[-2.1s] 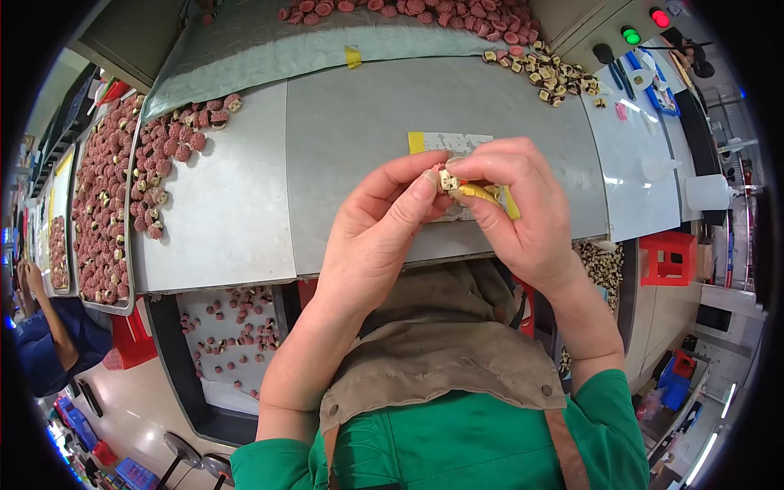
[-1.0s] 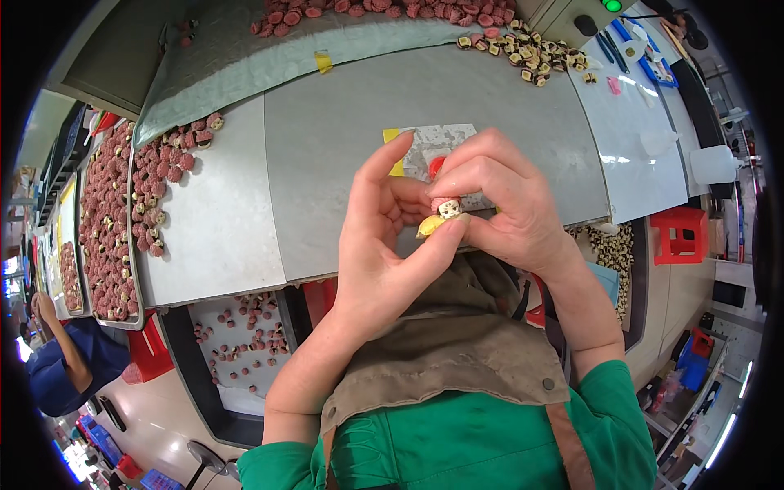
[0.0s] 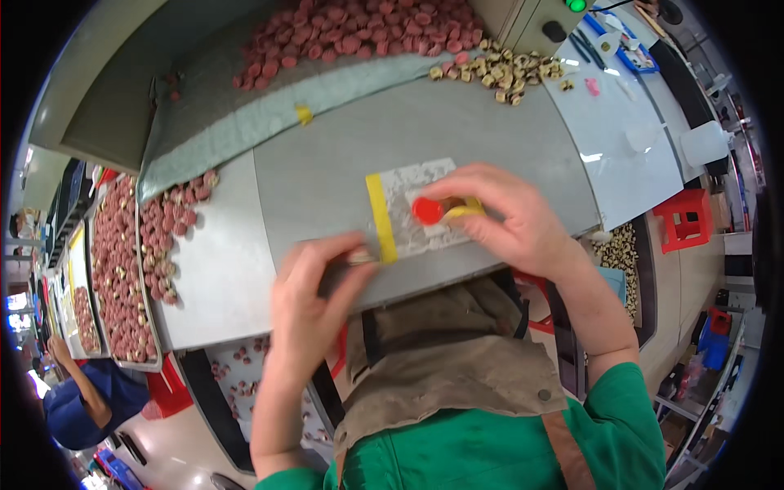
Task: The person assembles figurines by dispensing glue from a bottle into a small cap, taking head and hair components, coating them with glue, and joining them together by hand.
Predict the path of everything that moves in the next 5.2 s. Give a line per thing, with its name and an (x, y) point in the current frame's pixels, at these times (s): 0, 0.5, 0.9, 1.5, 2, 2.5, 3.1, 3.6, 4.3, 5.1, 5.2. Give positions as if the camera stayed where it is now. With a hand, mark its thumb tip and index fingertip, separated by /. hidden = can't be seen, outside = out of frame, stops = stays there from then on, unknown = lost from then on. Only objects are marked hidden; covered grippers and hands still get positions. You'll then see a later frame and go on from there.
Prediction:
pink hair piece: hidden hidden hidden hidden (352, 195) (375, 232) (372, 237) (381, 234) (408, 247) hidden hidden
cream and brown figurine head: hidden hidden hidden (480, 146) (466, 167) (423, 213) (427, 206) (390, 234) (419, 247) hidden hidden
left hand: (348, 261)/(341, 228) (310, 95)/(307, 73) (326, 69)/(319, 57) (306, 85)/(309, 73) (331, 196)/(344, 168) (354, 240)/(368, 207) (345, 242)/(364, 211) (368, 249)/(373, 225) (407, 261)/(374, 211) (233, 223)/(222, 199) (220, 208)/(207, 179)
right hand: (461, 215)/(443, 192) (447, 80)/(440, 66) (515, 152)/(499, 136) (491, 154)/(479, 131) (480, 175)/(471, 157) (441, 218)/(432, 203) (438, 219)/(429, 198) (404, 251)/(398, 222) (406, 275)/(412, 234) (539, 141)/(539, 118) (538, 116)/(537, 96)

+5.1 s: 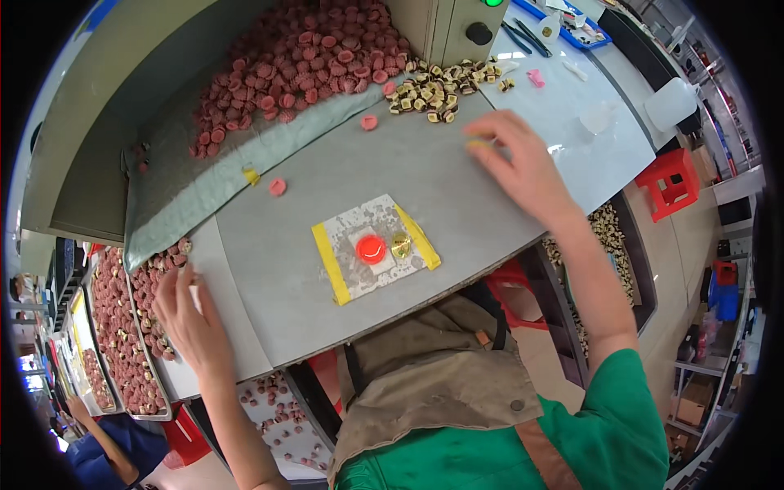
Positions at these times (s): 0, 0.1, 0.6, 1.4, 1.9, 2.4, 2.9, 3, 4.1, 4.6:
pink hair piece: (277, 186) (277, 186) (293, 212) (330, 267) (326, 273) (318, 278) (317, 273) (321, 276) (341, 273) (377, 286)
cream and brown figurine head: hidden hidden (453, 166) (466, 179) (457, 182) (374, 252) (357, 255) (359, 256) (344, 278) (380, 296)
left hand: (207, 286)/(193, 266) (193, 274)/(177, 251) (281, 191)/(280, 180) (301, 277)/(319, 244) (298, 287)/(314, 251) (293, 297)/(303, 255) (298, 293)/(307, 254) (295, 294)/(307, 256) (331, 292)/(331, 261) (380, 303)/(330, 247)
right hand: (472, 153)/(468, 130) (469, 126)/(465, 106) (466, 172)/(457, 155) (472, 191)/(467, 159) (469, 188)/(463, 170) (397, 248)/(376, 238) (377, 256)/(358, 246) (378, 256)/(359, 247) (353, 293)/(346, 270) (372, 305)/(369, 282)

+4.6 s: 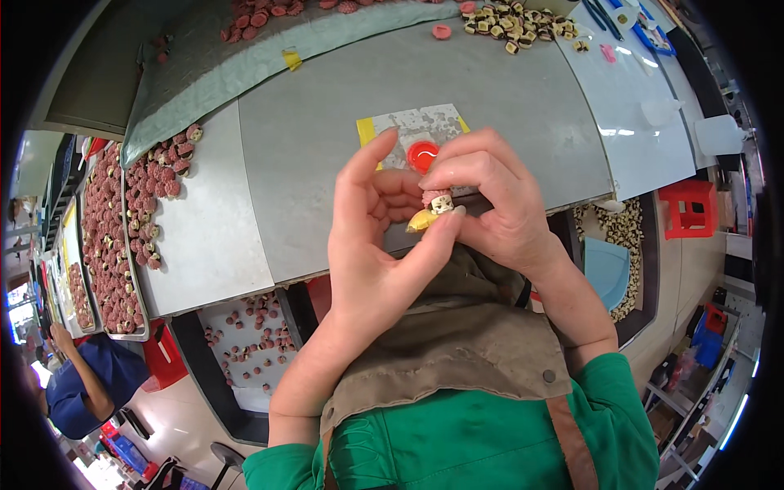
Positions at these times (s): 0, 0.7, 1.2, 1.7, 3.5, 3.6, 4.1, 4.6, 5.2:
pink hair piece: (435, 195) (333, 187) hidden hidden hidden hidden hidden hidden hidden
cream and brown figurine head: (441, 205) (342, 186) hidden hidden hidden hidden hidden hidden hidden
pink hair piece: (441, 32) (441, 32) (441, 32) (323, 65) (378, 166) (378, 166) (371, 160) (409, 178) (435, 190)
cream and brown figurine head: hidden hidden hidden (508, 97) (422, 153) (416, 147) (375, 159) (416, 179) (442, 195)
left hand: (440, 213)/(391, 133) (332, 196)/(319, 164) (336, 43)/(334, 16) (344, 70)/(345, 54) (345, 176)/(367, 140) (344, 174)/(370, 142) (353, 170)/(377, 138) (388, 182)/(379, 128) (441, 209)/(398, 135)
right hand: (424, 216)/(433, 183) (487, 171)/(493, 130) (517, 54)/(516, 37) (520, 120)/(513, 85) (443, 166)/(427, 145) (436, 164)/(422, 137) (397, 176)/(379, 151) (405, 198)/(402, 144) (422, 205)/(427, 181)

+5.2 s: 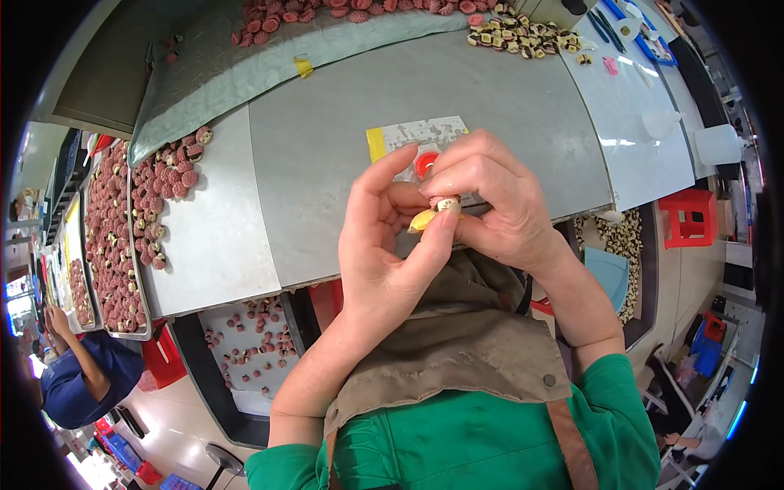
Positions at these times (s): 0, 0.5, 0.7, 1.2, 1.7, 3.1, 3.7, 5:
pink hair piece: (441, 200) (431, 182) (419, 189) hidden hidden hidden hidden hidden
cream and brown figurine head: (448, 206) (419, 184) (411, 192) hidden hidden hidden hidden hidden
pink hair piece: hidden hidden hidden hidden hidden (392, 159) (387, 163) (412, 168)
left hand: (447, 218)/(408, 148) (404, 181)/(402, 135) (400, 190)/(395, 147) (233, 128)/(230, 98) (345, 20)/(336, 8) (339, 166)/(364, 136) (333, 172)/(358, 138) (391, 184)/(396, 150)
right hand: (429, 214)/(434, 192) (427, 209)/(429, 165) (429, 210)/(429, 166) (505, 53)/(498, 33) (474, 51)/(472, 40) (433, 165)/(419, 148) (443, 173)/(422, 154) (420, 186)/(422, 161)

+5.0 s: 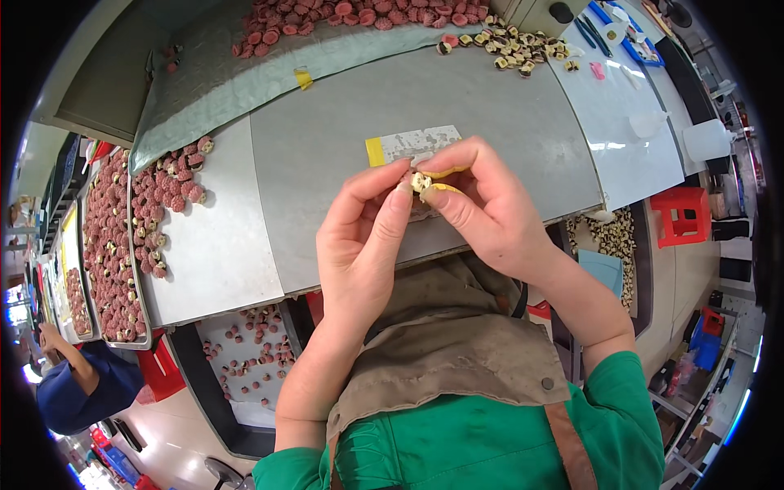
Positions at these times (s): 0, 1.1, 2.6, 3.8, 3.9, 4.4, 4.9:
pink hair piece: (412, 179) (430, 206) (192, 235) stops
cream and brown figurine head: (421, 183) (460, 203) hidden hidden hidden hidden hidden
pink hair piece: hidden hidden hidden (373, 188) (375, 184) (380, 189) (393, 181)
cream and brown figurine head: (443, 48) (443, 48) (500, 134) (426, 181) (431, 176) (432, 168) (404, 183)
left hand: (399, 195)/(402, 162) (466, 209)/(436, 150) (359, 101)/(356, 85) (347, 195)/(367, 161) (351, 193)/(369, 160) (359, 195)/(376, 166) (382, 194)/(390, 163)
right hand: (428, 197)/(428, 171) (448, 211)/(457, 186) (527, 145)/(511, 124) (432, 188)/(417, 173) (436, 185)/(421, 170) (437, 182)/(426, 162) (419, 191)/(405, 168)

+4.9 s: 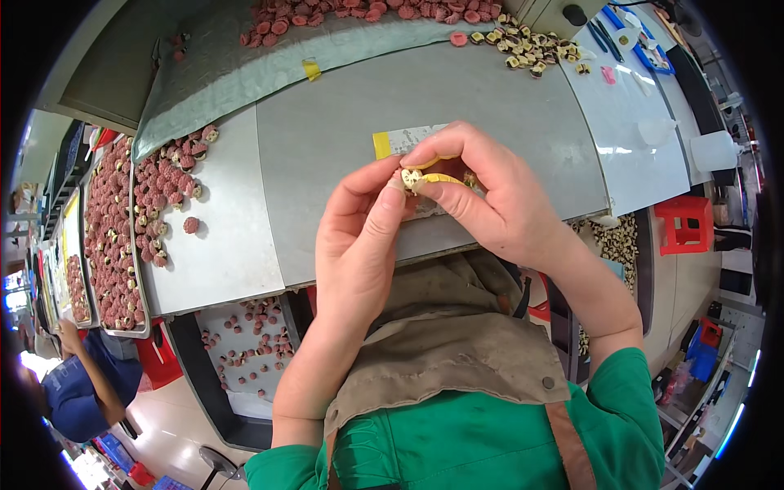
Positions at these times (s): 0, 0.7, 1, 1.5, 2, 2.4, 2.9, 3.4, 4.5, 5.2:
pink hair piece: (402, 176) (459, 193) (468, 196) (429, 209) hidden hidden hidden hidden hidden hidden
cream and brown figurine head: (412, 179) (475, 201) (483, 195) (446, 209) hidden hidden hidden hidden hidden hidden
pink hair piece: (458, 39) (458, 39) (458, 39) (458, 39) (458, 39) (396, 62) (301, 114) (387, 172) (397, 179) (399, 182)
cream and brown figurine head: hidden hidden hidden hidden hidden hidden (549, 138) (519, 139) (434, 174) (400, 188)
left hand: (390, 190)/(400, 157) (461, 213)/(412, 140) (475, 218)/(437, 149) (426, 219)/(404, 165) (310, 67)/(306, 36) (470, 50)/(467, 40) (334, 110)/(330, 89) (369, 167)/(389, 136) (364, 193)/(384, 162) (368, 182)/(393, 161)
right hand: (428, 189)/(416, 163) (444, 222)/(457, 184) (452, 213)/(468, 189) (477, 211)/(486, 176) (508, 41)/(506, 25) (525, 91)/(526, 74) (549, 153)/(544, 128) (534, 151)/(525, 133) (458, 179)/(439, 164) (425, 193)/(406, 174)

